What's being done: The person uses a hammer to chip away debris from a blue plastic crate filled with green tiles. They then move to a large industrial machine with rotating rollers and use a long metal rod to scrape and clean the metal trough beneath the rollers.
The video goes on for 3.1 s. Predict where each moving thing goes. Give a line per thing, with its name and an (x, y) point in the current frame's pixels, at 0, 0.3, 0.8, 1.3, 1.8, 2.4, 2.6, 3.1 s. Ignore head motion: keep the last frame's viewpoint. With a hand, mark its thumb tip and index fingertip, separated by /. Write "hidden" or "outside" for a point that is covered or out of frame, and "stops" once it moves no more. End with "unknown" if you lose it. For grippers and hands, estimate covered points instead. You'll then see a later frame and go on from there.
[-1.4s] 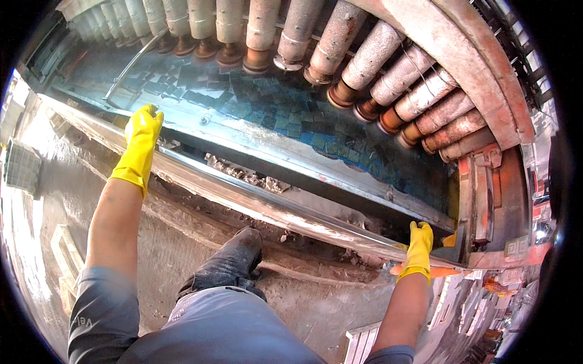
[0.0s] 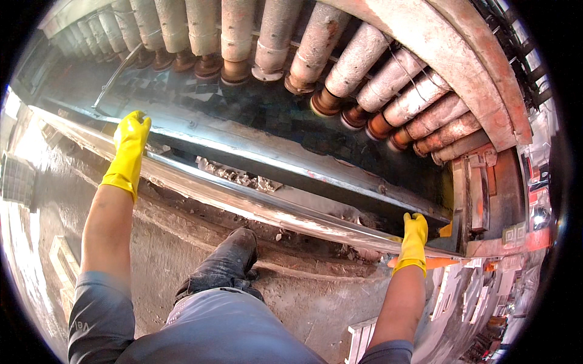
left hand: (148, 119)/(142, 115) (149, 117)/(142, 112) (156, 103)/(149, 99) (162, 92)/(156, 89) unknown
right hand: (406, 213)/(414, 215) (407, 211)/(414, 214) (410, 199)/(417, 203) (412, 189)/(418, 193) (413, 181)/(419, 186) (413, 183)/(419, 187) (412, 189)/(419, 193) (412, 198)/(418, 202)

